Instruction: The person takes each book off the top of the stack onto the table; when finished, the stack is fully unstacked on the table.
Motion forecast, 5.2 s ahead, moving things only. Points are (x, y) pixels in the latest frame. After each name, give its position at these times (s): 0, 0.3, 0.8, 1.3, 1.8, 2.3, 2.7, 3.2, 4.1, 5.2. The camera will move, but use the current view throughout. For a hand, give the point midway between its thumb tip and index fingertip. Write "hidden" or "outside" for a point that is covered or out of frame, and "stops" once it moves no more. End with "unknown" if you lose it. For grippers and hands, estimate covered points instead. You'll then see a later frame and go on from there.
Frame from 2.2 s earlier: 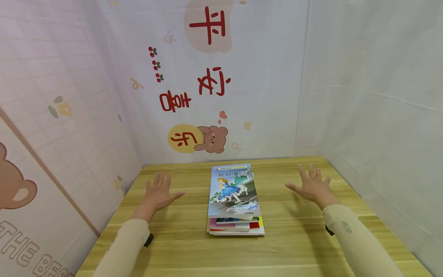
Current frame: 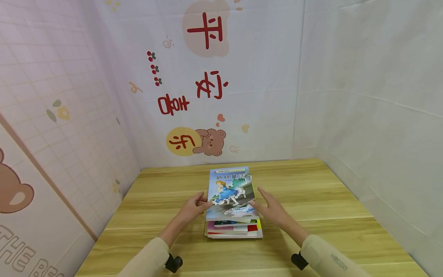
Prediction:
blue fairy-tale book with girl on cover: (231, 192) (231, 192) (231, 193) (229, 192) (226, 192) (226, 191) (218, 188) (191, 177) (169, 183) (156, 186)
left hand: (207, 199) (209, 203) (212, 206) (207, 206) (204, 207) (203, 206) (196, 200) (170, 190) (148, 194) (138, 190)
right hand: (255, 196) (253, 201) (252, 203) (253, 204) (254, 212) stops

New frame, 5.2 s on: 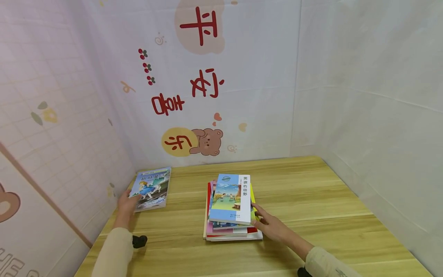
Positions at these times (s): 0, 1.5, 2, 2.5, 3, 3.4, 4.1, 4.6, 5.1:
light blue and white book with field picture: (231, 199) (231, 199) (231, 199) (231, 206) (232, 205) (232, 199) (219, 195) (200, 183) (186, 177)
left hand: (132, 193) (200, 197) (210, 208) (214, 212) (215, 213) (212, 212) (197, 206) (181, 196) (169, 188)

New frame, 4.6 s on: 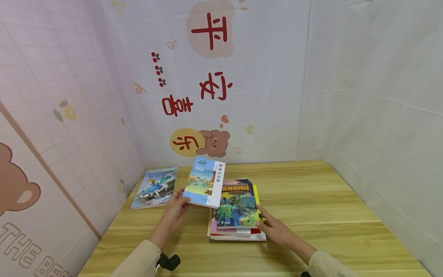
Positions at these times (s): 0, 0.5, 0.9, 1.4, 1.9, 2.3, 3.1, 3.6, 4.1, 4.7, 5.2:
light blue and white book with field picture: (205, 182) (192, 176) (190, 182) stops
dark green cartoon adventure book: (237, 204) (237, 204) (237, 204) (237, 204) (237, 204) (237, 204) (237, 204) (233, 209) (232, 209) stops
left hand: (186, 195) (176, 187) (176, 187) (176, 191) (178, 183) (187, 185) (208, 208) (213, 215) (215, 218) (212, 217) (211, 217)

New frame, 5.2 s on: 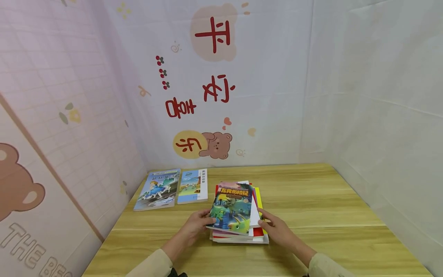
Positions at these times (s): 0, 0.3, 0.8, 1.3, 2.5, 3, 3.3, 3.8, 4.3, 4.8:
dark green cartoon adventure book: (230, 209) (231, 208) (228, 206) (219, 206) (168, 219) (152, 227) (142, 232) stops
left hand: (214, 217) (214, 217) (210, 215) (199, 213) (145, 233) unknown

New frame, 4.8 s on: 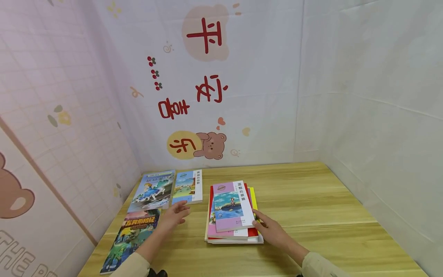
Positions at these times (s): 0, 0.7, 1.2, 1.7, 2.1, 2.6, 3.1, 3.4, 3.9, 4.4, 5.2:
pink and white book with whale picture: (233, 206) (229, 207) (227, 205) (225, 206) (223, 207) (220, 208) (216, 206) (213, 206) (200, 206) (181, 219) (181, 225)
left hand: (187, 208) (212, 214) (208, 214) (208, 214) (208, 217) (205, 218) (201, 217) (196, 218) (182, 220) (163, 232) (163, 240)
right hand: (252, 219) (248, 222) (248, 222) (248, 222) (248, 224) stops

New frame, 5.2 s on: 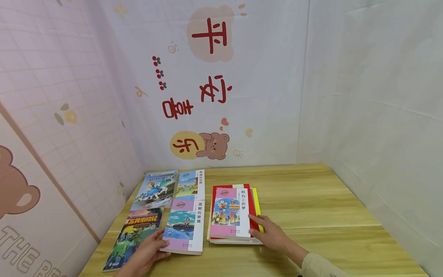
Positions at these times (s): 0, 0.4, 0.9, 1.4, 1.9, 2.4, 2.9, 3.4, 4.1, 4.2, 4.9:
pink and white book with colorful city picture: (230, 212) (230, 212) (230, 212) (230, 212) (230, 212) (234, 208) (241, 205) (244, 203) (244, 193) (246, 191) (276, 180)
left hand: (166, 239) (168, 223) (191, 215) (209, 218) (209, 220) (217, 218) (217, 220) (215, 222) stops

